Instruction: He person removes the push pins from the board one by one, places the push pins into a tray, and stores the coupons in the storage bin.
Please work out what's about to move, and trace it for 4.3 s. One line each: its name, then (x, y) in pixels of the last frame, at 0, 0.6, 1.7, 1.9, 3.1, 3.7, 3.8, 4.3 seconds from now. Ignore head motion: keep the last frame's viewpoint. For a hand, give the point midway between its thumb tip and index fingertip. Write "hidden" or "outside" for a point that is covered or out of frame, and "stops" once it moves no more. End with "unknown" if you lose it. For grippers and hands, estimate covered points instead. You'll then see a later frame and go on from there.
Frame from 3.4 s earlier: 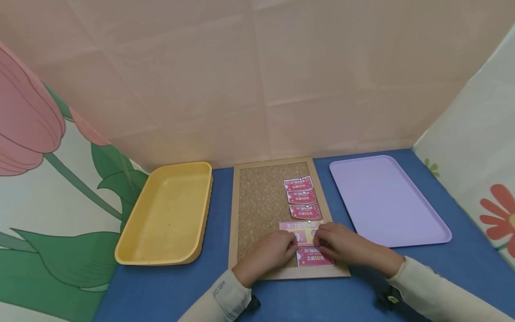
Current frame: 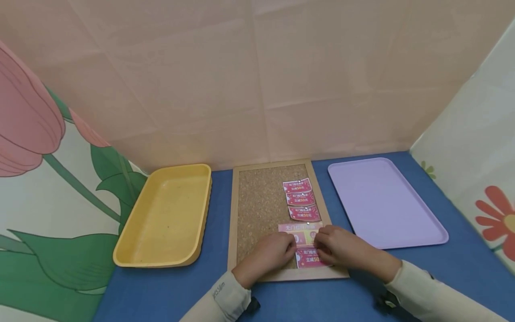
small dark pink coupon: (311, 259) (311, 258) (311, 254) (310, 248) (229, 202) (195, 200) (191, 200) (180, 204)
silver push pin: hidden hidden (321, 241) (325, 236) (359, 214) (374, 210) (375, 211) (379, 212)
left hand: (304, 250) (304, 251) (303, 247) (302, 242) (223, 208) (189, 208) (185, 209) (174, 213)
right hand: (326, 251) (326, 251) (331, 245) (336, 238) (370, 217) (383, 213) (384, 214) (388, 215)

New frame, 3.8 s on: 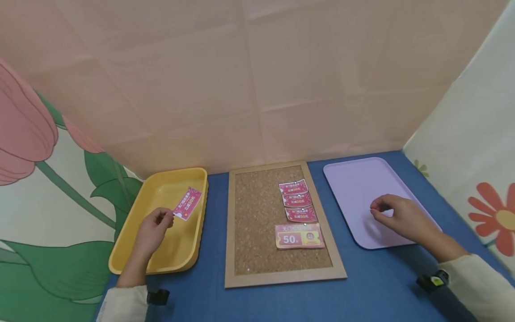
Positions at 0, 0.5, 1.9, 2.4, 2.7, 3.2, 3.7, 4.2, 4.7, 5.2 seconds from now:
small dark pink coupon: (188, 204) (176, 208) (175, 230) stops
left hand: (182, 213) (170, 217) (170, 231) (177, 223) (188, 216) (221, 212) (256, 219) (280, 228) (287, 227) (289, 226)
right hand: (380, 212) (384, 213) (384, 218) (383, 218) (380, 215) (365, 210) (349, 212) (329, 220) (321, 221) (316, 223)

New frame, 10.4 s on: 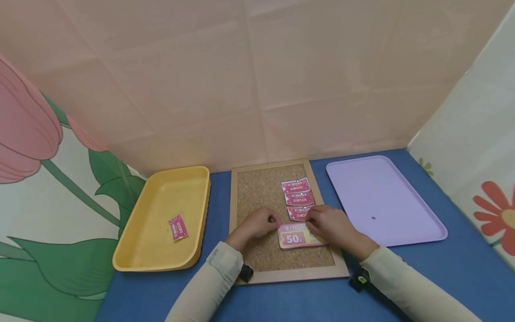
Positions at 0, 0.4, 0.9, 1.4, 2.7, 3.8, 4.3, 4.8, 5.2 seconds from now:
large pink and yellow 50 coupon: (303, 235) (302, 235) (303, 235) (302, 235) (303, 236) (301, 237) (296, 233) (283, 220) (252, 205)
silver push pin: (307, 223) (307, 223) (307, 223) (307, 223) (308, 223) (310, 221) (318, 214) (338, 209) (356, 207)
left hand: (289, 226) (289, 226) (289, 226) (289, 226) (289, 225) (288, 226) (283, 220) (268, 213) (237, 205)
right hand: (315, 224) (315, 223) (315, 223) (316, 224) (316, 223) (319, 221) (327, 217) (348, 210) (367, 209)

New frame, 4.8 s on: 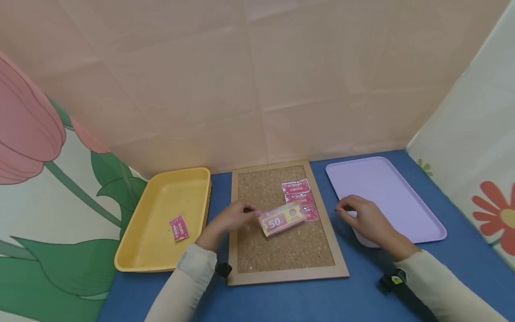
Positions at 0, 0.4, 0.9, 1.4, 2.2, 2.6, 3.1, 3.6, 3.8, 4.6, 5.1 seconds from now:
large pink and yellow 50 coupon: (282, 218) (253, 204) (210, 195) (187, 201) (179, 216) (183, 222) stops
silver push pin: (337, 209) (356, 207) (369, 208) (377, 209) (378, 213) (377, 214) hidden hidden hidden (379, 215) (379, 215)
left hand: (269, 213) (237, 205) (196, 203) (175, 209) (169, 221) (167, 223) (192, 207) (227, 205) (240, 205) (279, 209) (292, 212)
right hand: (347, 210) (366, 209) (380, 209) (388, 211) (388, 215) (387, 214) (374, 205) (356, 200) (349, 201) (332, 205) (324, 205)

